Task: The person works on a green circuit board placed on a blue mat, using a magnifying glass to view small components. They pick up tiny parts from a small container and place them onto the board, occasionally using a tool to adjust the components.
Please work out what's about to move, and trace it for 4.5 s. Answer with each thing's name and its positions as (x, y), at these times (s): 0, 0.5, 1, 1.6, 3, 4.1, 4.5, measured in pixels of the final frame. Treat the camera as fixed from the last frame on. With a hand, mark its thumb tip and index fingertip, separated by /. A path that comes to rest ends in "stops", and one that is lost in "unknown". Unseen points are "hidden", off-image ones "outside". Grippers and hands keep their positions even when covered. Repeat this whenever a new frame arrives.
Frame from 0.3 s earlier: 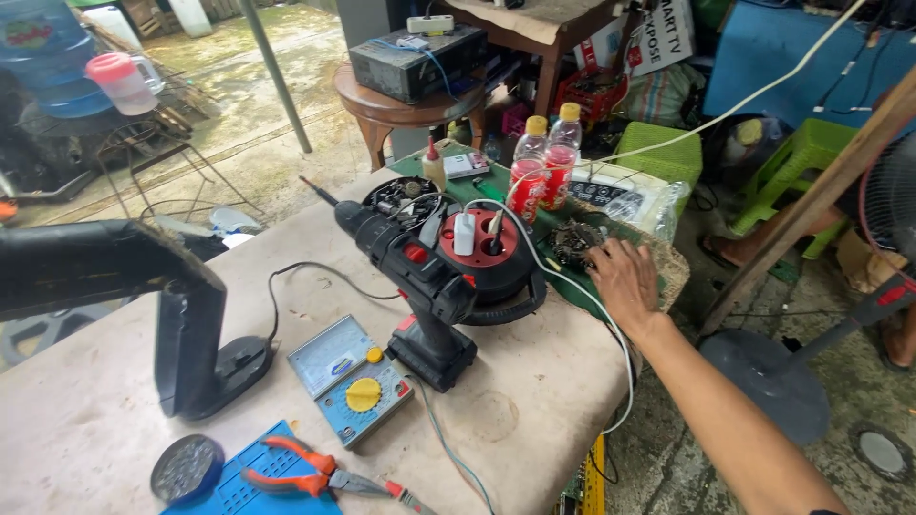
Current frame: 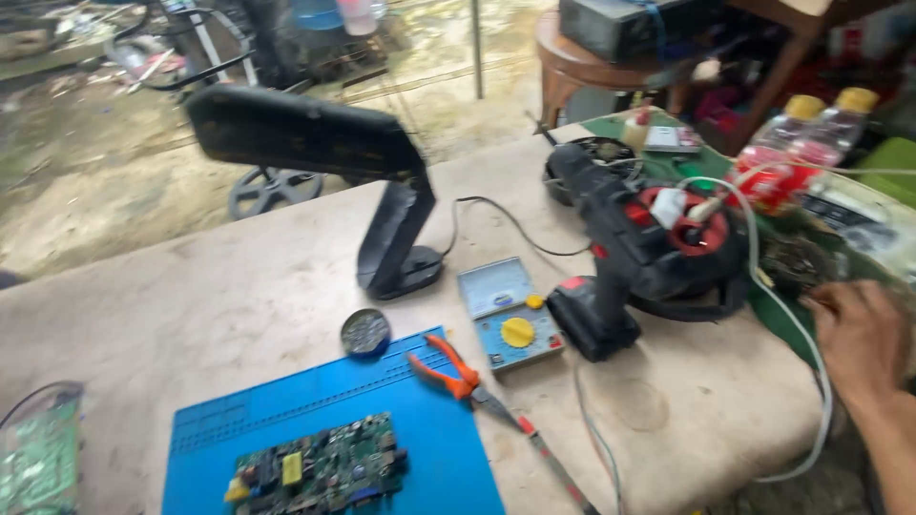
small round metal tin of flux and solder bits: (365, 333) (365, 333) (335, 353) (221, 378) (262, 388) stops
small thin applicator stick: hidden hidden hidden (291, 349) (266, 393) (328, 478) (321, 488)
left hand: outside/(375, 501) (333, 385)/(311, 346) (354, 368)/(312, 328) (247, 401)/(204, 351) (279, 415)/(258, 353) stops

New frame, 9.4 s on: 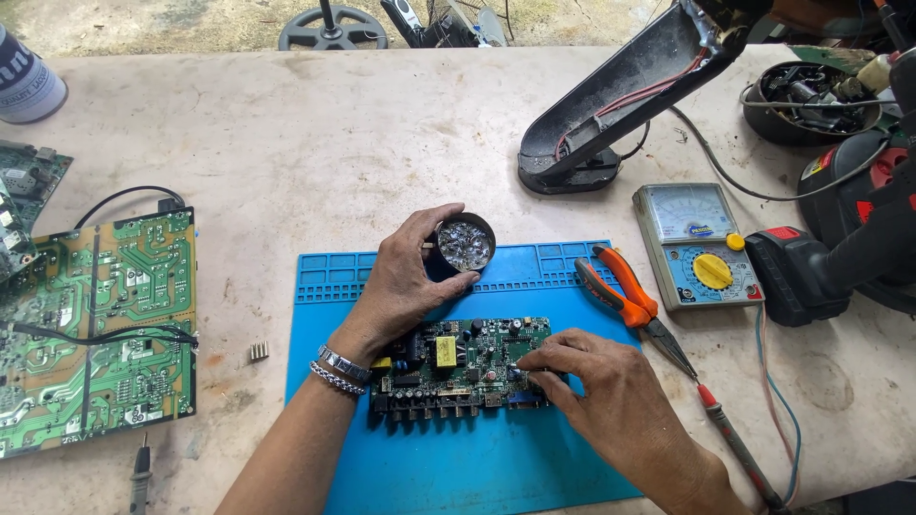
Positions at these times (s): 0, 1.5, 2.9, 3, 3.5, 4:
small thin applicator stick: (518, 370) (521, 366) (464, 260) (464, 259) (510, 357) (513, 365)
right hand: (533, 377)/(521, 361) (545, 383)/(529, 361) (467, 260)/(458, 251) (473, 259)/(462, 250) (526, 365)/(515, 340) (534, 374)/(525, 350)

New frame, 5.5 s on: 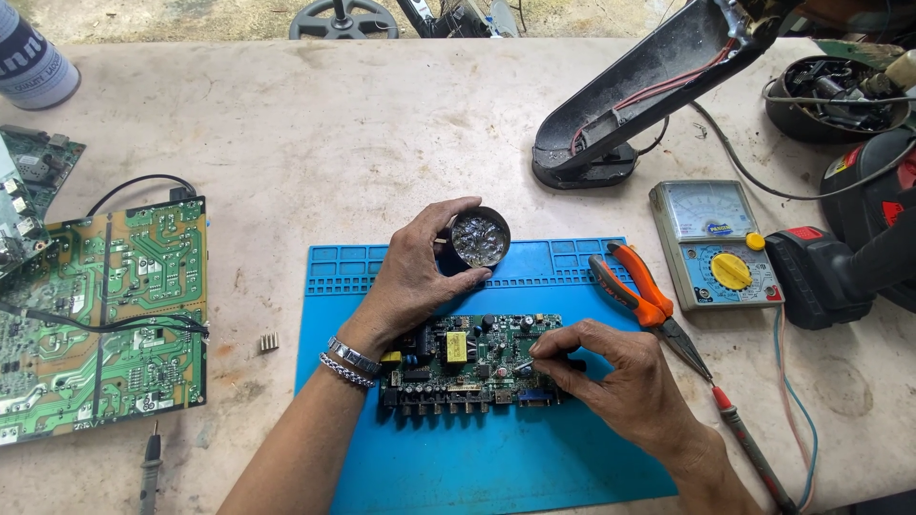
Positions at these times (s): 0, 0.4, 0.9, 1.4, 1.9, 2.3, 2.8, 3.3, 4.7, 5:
small thin applicator stick: (524, 365) (525, 364) (528, 373) (537, 376) (533, 379) (534, 378) (519, 256) (497, 252) (498, 261) (510, 268)
right hand: (543, 371)/(538, 346) (546, 372)/(541, 351) (550, 380)/(543, 361) (559, 380)/(551, 369) (552, 385)/(549, 379) (559, 382)/(553, 376) (538, 263)/(532, 250) (511, 255)/(507, 247) (513, 258)/(503, 252) (529, 278)/(513, 268)

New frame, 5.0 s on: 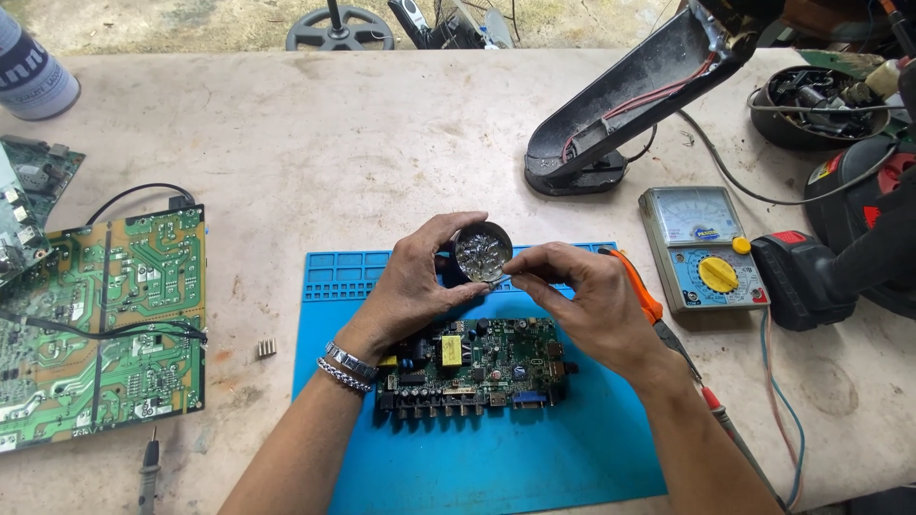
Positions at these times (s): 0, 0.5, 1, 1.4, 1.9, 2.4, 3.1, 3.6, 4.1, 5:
small thin applicator stick: (502, 278) (548, 368) (537, 373) (537, 382) (546, 368) (551, 367) (553, 358) (549, 317) (531, 383) (521, 378)
right hand: (521, 287)/(506, 278) (560, 384)/(561, 362) (549, 396)/(554, 379) (549, 407)/(552, 390) (559, 388)/(567, 366) (562, 383)/(571, 367) (566, 354)/(567, 345) (564, 324)/(568, 319) (547, 383)/(549, 373) (523, 369)/(536, 358)

